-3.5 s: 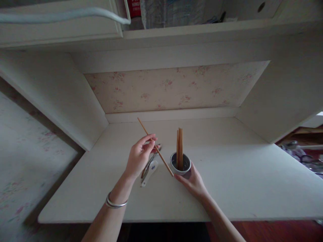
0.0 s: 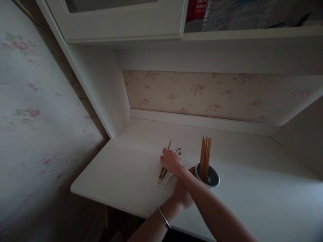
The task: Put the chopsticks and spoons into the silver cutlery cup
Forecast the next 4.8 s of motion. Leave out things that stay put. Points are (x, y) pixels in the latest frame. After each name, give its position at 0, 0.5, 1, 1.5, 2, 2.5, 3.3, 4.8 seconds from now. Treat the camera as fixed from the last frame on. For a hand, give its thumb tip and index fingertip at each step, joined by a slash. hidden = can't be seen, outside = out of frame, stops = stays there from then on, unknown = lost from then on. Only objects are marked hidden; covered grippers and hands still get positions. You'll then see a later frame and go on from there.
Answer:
wooden chopstick: (165, 160) (181, 152) (209, 137) (232, 154) (211, 161) hidden hidden hidden
oval metal spoon: (173, 157) (173, 157) (173, 157) (173, 157) (173, 157) (173, 157) (173, 157) (170, 144)

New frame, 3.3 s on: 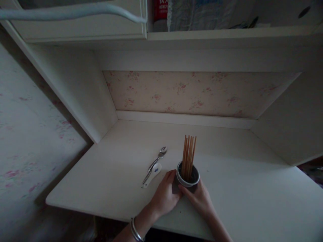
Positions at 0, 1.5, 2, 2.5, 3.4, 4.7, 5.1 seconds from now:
oval metal spoon: (158, 158) (153, 144) (177, 151) (179, 157) (183, 164) (186, 163) (186, 164)
left hand: (182, 191)/(182, 172) (157, 149)/(155, 148) (182, 154)/(180, 156) (183, 161)/(182, 162) (179, 190)/(181, 167) (189, 194)/(186, 175) (189, 197)/(185, 174)
right hand: (181, 185)/(188, 170) (182, 185)/(189, 168) (182, 185)/(189, 168) (182, 185)/(189, 168) (183, 185)/(188, 169) (162, 169)/(160, 169) (162, 166)/(160, 167)

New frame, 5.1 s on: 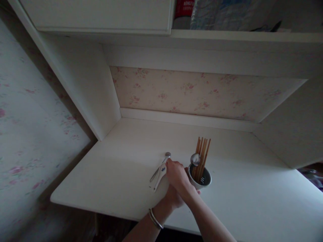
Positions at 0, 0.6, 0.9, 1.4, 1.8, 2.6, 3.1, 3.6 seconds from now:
white ceramic spoon: (160, 175) (210, 162) (200, 175) stops
long thin metal spoon: (160, 167) (160, 167) (160, 167) (160, 167) (160, 167) (167, 160) (191, 161) (192, 166)
left hand: (199, 197)/(193, 175) (201, 196)/(195, 173) (201, 194)/(194, 172) (204, 192)/(198, 170) (174, 175)/(175, 168) (167, 156)/(167, 158) (194, 162)/(191, 161) (194, 167)/(192, 164)
right hand: (170, 166)/(168, 167) (223, 161)/(222, 157) (209, 172)/(203, 169) (199, 185)/(208, 166) (190, 184)/(196, 171) (191, 185)/(197, 169) stops

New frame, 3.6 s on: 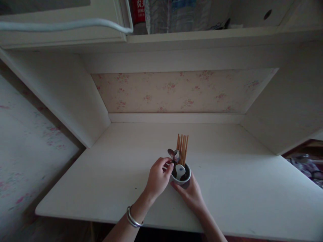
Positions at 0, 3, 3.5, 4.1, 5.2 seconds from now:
silver perforated cutlery cup: (181, 176) (216, 146) stops
bunch of wooden chopsticks: (182, 152) (227, 128) stops
oval metal spoon: (176, 160) (220, 132) stops
white ceramic spoon: (180, 171) (220, 140) stops
long thin metal spoon: (173, 163) (215, 132) stops
left hand: (173, 164)/(173, 161) (160, 186)/(164, 188) stops
right hand: (174, 182)/(181, 165) (218, 157)/(237, 155) (163, 188)/(161, 192) (163, 188)/(160, 192) (164, 189)/(159, 188)

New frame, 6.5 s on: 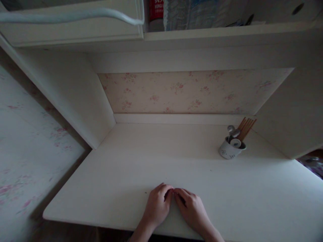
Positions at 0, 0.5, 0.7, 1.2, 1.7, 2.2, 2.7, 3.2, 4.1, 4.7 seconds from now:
silver perforated cutlery cup: (232, 149) (232, 149) (232, 149) (232, 149) (231, 147) (188, 199) (176, 220) (175, 219) (174, 214) (173, 208)
bunch of wooden chopsticks: (244, 131) (244, 131) (244, 131) (244, 131) (244, 129) (168, 162) (143, 182) (143, 179) stops
oval metal spoon: (235, 135) (235, 135) (235, 135) (235, 135) (235, 133) (170, 171) (147, 187) (146, 184) (147, 182) (147, 179)
white ceramic spoon: (235, 144) (235, 144) (235, 144) (235, 144) (234, 142) (181, 176) (155, 197) (155, 194) (151, 196) (148, 189)
long thin metal spoon: (230, 135) (230, 135) (230, 135) (230, 135) (229, 134) (166, 172) (142, 183) (140, 181) stops
left hand: (170, 191)/(176, 191) (171, 191)/(176, 191) (171, 191)/(176, 191) (171, 191)/(175, 192) (172, 190)/(175, 192) (160, 174)/(163, 163) (153, 171)/(153, 180) (149, 169)/(149, 173) (147, 169)/(147, 172) (146, 169)/(149, 172)
right hand: (176, 194)/(170, 195) (176, 193)/(170, 194) (176, 194)/(170, 194) (225, 160)/(242, 157) (220, 145)/(227, 140) (190, 198)/(181, 183) (177, 201)/(168, 211) (178, 199)/(169, 214) (177, 192)/(162, 210) (176, 188)/(161, 204)

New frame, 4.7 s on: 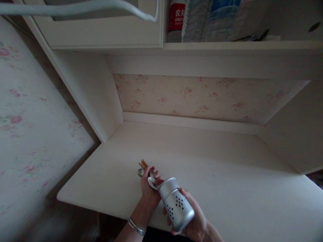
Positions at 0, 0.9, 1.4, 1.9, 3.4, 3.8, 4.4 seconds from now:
silver perforated cutlery cup: (176, 204) (183, 208) (182, 208) (181, 208) (158, 135) (154, 132) (154, 132)
bunch of wooden chopsticks: (150, 173) (125, 149) (124, 145) (125, 144) (125, 149) stops
oval metal spoon: (152, 175) hidden hidden hidden (138, 136) stops
white ceramic spoon: (153, 184) (130, 150) stops
long thin metal spoon: (145, 175) (141, 154) (139, 147) stops
left hand: (151, 166)/(154, 170) (132, 137)/(128, 138) (134, 141)/(137, 139) (124, 145)/(124, 143) (122, 176)/(121, 173) (123, 173)/(122, 172) (163, 185)/(155, 195)
right hand: (179, 187)/(163, 200) (187, 193)/(173, 204) (186, 195)/(172, 204) (185, 196)/(171, 202) (154, 141)/(161, 132) (152, 140)/(159, 131) (186, 186)/(194, 200)

